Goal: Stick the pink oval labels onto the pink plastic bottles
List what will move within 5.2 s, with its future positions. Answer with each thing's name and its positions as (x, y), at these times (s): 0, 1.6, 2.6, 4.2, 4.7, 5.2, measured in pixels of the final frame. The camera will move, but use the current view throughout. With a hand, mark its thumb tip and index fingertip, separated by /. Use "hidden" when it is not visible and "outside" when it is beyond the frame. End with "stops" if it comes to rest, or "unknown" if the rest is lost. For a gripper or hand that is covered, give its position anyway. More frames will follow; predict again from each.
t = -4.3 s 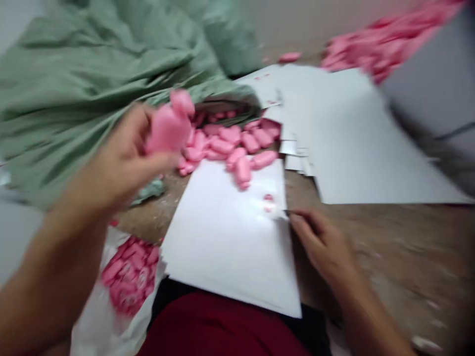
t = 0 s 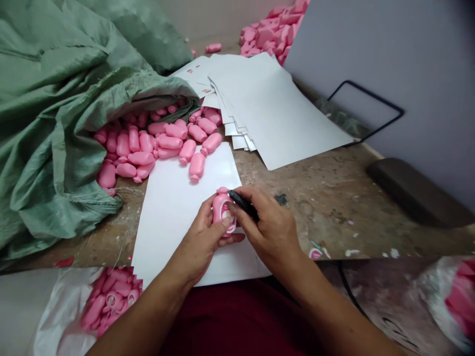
black pen-like tool: (243, 205) (237, 279) (278, 209) (365, 166) (333, 121) (320, 102)
blank white backing sheet: (194, 213) (194, 213) (205, 222) (267, 205) (275, 141) (279, 109)
left hand: (234, 215)/(229, 193) (151, 332)/(153, 312) (192, 263)/(186, 233) (161, 248)/(158, 228) (161, 253)/(159, 230) (154, 249)/(157, 230)
right hand: (234, 204)/(229, 196) (228, 277)/(218, 260) (267, 209)/(261, 202) (332, 172)/(334, 171) unknown

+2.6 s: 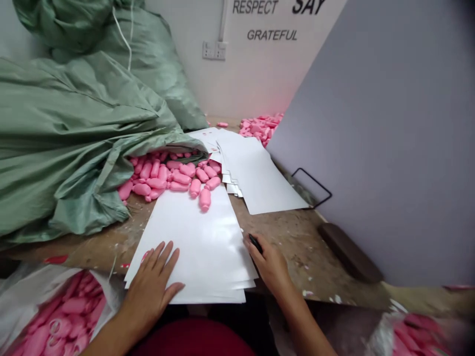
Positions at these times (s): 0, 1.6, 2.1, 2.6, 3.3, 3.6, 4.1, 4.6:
pink plastic bottle: (205, 199) (205, 199) (205, 199) (205, 199) (205, 199) (212, 204) (208, 226) (200, 229)
black pen-like tool: (255, 243) (304, 219) (294, 190) (289, 175) (248, 242) (258, 238) (225, 258) (224, 260)
blank white backing sheet: (199, 242) (248, 235) (258, 194) (264, 173) (254, 169) stops
left hand: (178, 282)/(179, 251) (154, 260)/(158, 240) (151, 266)/(158, 242) (145, 261)/(154, 243) (157, 255)/(168, 238) (207, 219)/(211, 213) (214, 226)/(211, 217) (209, 230)/(202, 222)
right hand: (248, 240)/(244, 237) (287, 219)/(290, 220) unknown

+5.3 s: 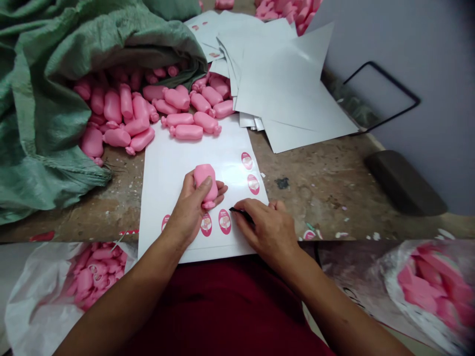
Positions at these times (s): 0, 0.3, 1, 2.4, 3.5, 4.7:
pink plastic bottle: (206, 184) (206, 184) (206, 184) (219, 207) (219, 207) (221, 212)
black pen-like tool: (242, 214) (240, 215) (242, 216) hidden hidden (247, 198)
pink oval label: (225, 222) (225, 222) (225, 222) (225, 208) (227, 207) (227, 217)
left hand: (211, 176)/(208, 175) (213, 176)/(210, 175) (211, 176)/(209, 177) (207, 181)/(222, 179) (210, 185)/(224, 180) (249, 236)/(231, 189)
right hand: (236, 210)/(234, 212) (234, 211)/(233, 214) (234, 213)/(234, 213) (228, 196)/(239, 206) (230, 193)/(239, 205) (227, 199)/(234, 195)

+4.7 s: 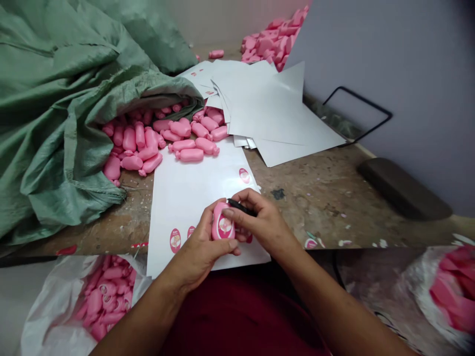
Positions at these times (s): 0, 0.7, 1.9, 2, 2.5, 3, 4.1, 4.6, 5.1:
pink plastic bottle: (223, 223) (211, 253) hidden hidden hidden hidden hidden hidden hidden
pink plastic bottle: (148, 152) (148, 152) (149, 154) (176, 183) (198, 212) (199, 212) (197, 212) (210, 231) (212, 234)
black pen-like tool: (241, 208) (240, 235) (238, 235) (240, 230) (235, 224) (235, 224) (237, 225) hidden hidden
pink oval label: (225, 225) (211, 250) hidden hidden hidden hidden hidden hidden hidden
pink oval label: (212, 232) (212, 232) (212, 232) (212, 232) (212, 232) (212, 232) (212, 234) (211, 246) (210, 248)
left hand: (244, 241)/(228, 201) (207, 241)/(213, 222) (163, 173)/(164, 158) (186, 186)/(181, 170) (209, 208)/(203, 198) (210, 209)/(206, 198) (208, 209)/(204, 201) (198, 206)/(214, 204) (193, 211)/(216, 207)
right hand: (223, 208)/(231, 206) (223, 247)/(229, 236) (229, 233)/(228, 234) (230, 228)/(229, 229) (228, 220)/(228, 223) (229, 221)/(229, 223) (222, 223)/(231, 228) (220, 227)/(225, 229) (217, 228)/(226, 233)

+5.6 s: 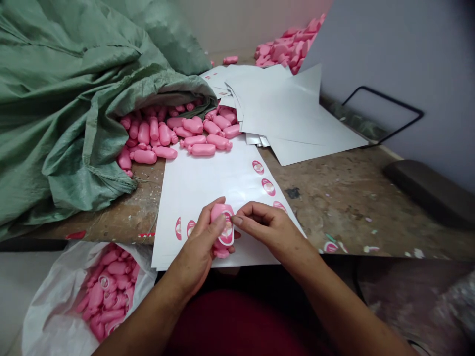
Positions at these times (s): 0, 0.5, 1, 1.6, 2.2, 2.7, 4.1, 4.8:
pink plastic bottle: (145, 156) (145, 156) (145, 156) (178, 188) (193, 207) (192, 206) (209, 229) (130, 265)
black pen-like tool: hidden (250, 215) (251, 217) (235, 224) (228, 223) (229, 224) hidden (253, 222)
pink oval label: (191, 228) (191, 228) (191, 228) (191, 228) (191, 228) (191, 228) (211, 229) (129, 271)
left hand: (224, 210)/(226, 201) (239, 255)/(227, 208) (128, 186)/(142, 174) (187, 188)/(182, 178) (203, 205)/(201, 199) (195, 196)/(197, 197) (193, 202)/(214, 203) (139, 275)/(140, 233)
right hand: (226, 218)/(236, 226) (227, 216)/(236, 206) (233, 218)/(236, 211) (226, 219)/(223, 221) (220, 218)/(221, 221) (218, 220)/(222, 223) (214, 217)/(222, 229) (229, 215)/(234, 222)

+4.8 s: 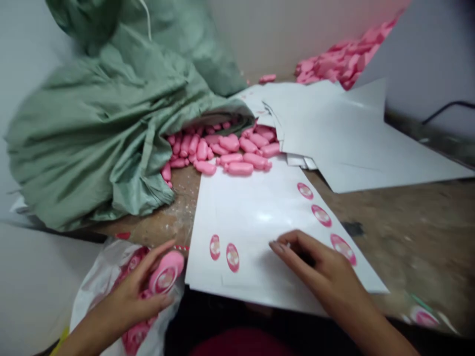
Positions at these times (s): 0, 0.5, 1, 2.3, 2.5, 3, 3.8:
pink plastic bottle: (166, 172) hidden hidden (224, 216) stops
black pen-like tool: (301, 255) (286, 256) (273, 256) (257, 251) (252, 250) (252, 249) hidden
left hand: (177, 287)/(177, 243) (176, 161)/(174, 167) unknown

